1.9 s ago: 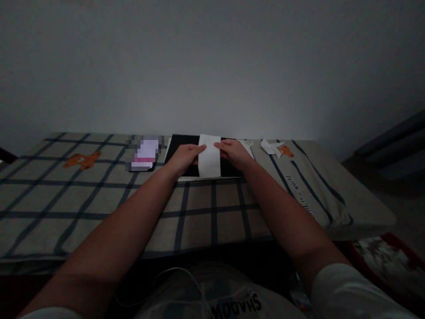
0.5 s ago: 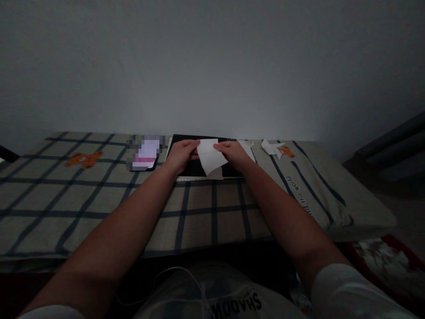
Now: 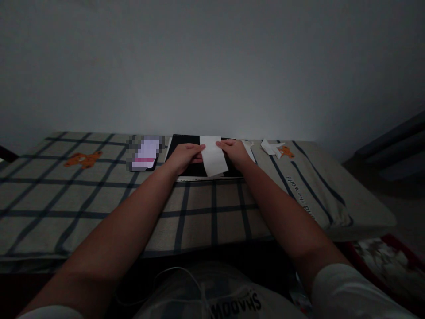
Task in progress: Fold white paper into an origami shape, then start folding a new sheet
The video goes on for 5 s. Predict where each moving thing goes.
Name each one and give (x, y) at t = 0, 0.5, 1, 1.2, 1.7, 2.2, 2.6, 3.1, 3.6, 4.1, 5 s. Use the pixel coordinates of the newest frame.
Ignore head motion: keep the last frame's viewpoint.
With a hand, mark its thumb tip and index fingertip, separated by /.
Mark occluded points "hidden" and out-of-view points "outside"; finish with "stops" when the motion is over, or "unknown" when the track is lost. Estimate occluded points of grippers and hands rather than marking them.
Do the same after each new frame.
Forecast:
folded white paper sheet: (212, 156) (206, 153) (209, 150) (208, 150) (206, 147) (207, 144) (209, 143) (208, 139) (210, 136) (213, 135) (209, 154)

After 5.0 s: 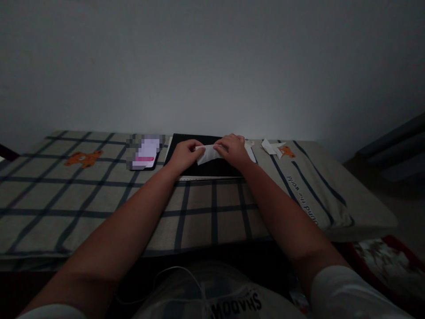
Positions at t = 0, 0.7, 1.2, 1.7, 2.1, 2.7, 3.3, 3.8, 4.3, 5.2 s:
left hand: (205, 148)/(204, 149) (209, 150)/(209, 149) (202, 144)/(202, 144) (206, 147)/(205, 147) (204, 145)/(203, 147) (206, 149)/(204, 150) (205, 147)/(205, 148) (206, 148)/(204, 148) (197, 143)/(200, 144) (193, 150)/(195, 150)
right hand: (214, 145)/(213, 147) (210, 148)/(210, 150) (221, 140)/(222, 143) (212, 146)/(213, 148) (217, 142)/(217, 145) (210, 148)/(210, 147) (221, 142)/(221, 144) (214, 146)/(214, 147) (221, 141)/(221, 144) (222, 149)/(221, 150)

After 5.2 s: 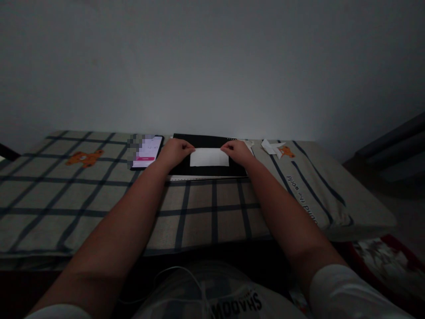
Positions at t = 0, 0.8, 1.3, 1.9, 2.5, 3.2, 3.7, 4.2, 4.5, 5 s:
left hand: (193, 150)/(195, 150) (206, 167)/(207, 158) (205, 160)/(205, 161) (202, 154)/(202, 155) (203, 158)/(202, 152) (202, 157)/(204, 151) (201, 154)/(203, 151) (211, 156)/(206, 162) (213, 153)/(208, 159) (207, 147)/(205, 152)
right hand: (222, 149)/(221, 150) (221, 153)/(219, 154) (209, 165)/(211, 161) (215, 158)/(216, 162) (215, 159)/(214, 153) (215, 155)/(217, 157) (215, 153)/(215, 151) (213, 149)/(214, 149) (216, 143)/(215, 144) (218, 135)/(218, 140)

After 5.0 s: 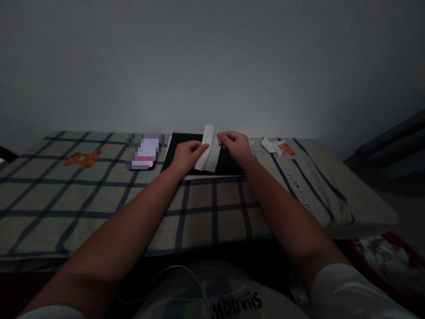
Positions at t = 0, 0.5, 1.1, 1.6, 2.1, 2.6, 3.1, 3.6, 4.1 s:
folded white paper sheet: (210, 149) (212, 157) (215, 159) (215, 160) (217, 160) (217, 160) (215, 161) (215, 162) (213, 155)
right hand: (218, 133)/(218, 139) (211, 141)/(217, 148) (211, 141)/(215, 148) (211, 142)/(214, 149) (210, 142)/(215, 149) (210, 143)/(216, 149) (210, 140)/(216, 145) (212, 136)/(218, 148) (211, 141)/(215, 149)

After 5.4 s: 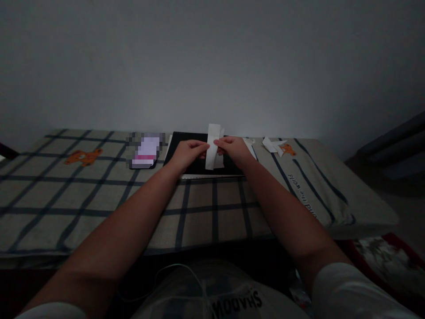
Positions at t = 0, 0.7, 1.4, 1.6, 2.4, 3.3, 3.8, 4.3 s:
folded white paper sheet: (214, 146) (212, 143) (214, 139) (213, 138) (213, 135) (212, 131) (213, 131) (215, 138)
right hand: (212, 142)/(214, 146) (210, 143)/(213, 147) (212, 142)/(215, 145) (211, 142)/(213, 145) (211, 145)/(213, 148) (209, 149)/(211, 151) (209, 152)/(211, 153) (213, 143)/(216, 147)

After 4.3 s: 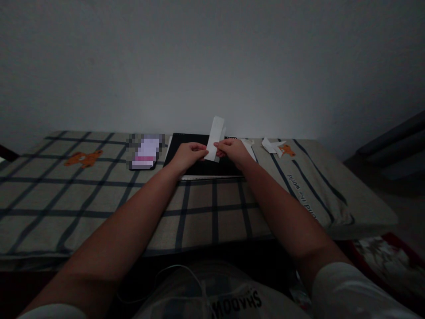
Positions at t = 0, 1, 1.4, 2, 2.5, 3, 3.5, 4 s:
folded white paper sheet: (215, 139) (212, 155) (213, 158) (211, 155) (210, 144) (208, 145) (205, 133) (204, 132)
left hand: (210, 152)/(207, 150) (212, 151)/(210, 153) (213, 153)/(210, 155) (211, 151)/(209, 153) (204, 141)/(204, 143) (203, 142)/(200, 136) (207, 142)/(208, 130) (211, 151)/(210, 126)
right hand: (213, 144)/(215, 148) (214, 140)/(215, 146) (216, 136)/(219, 146) (214, 139)/(217, 148) (216, 139)/(216, 144) (211, 141)/(212, 143) (209, 142)/(208, 142) (210, 146)/(203, 139)

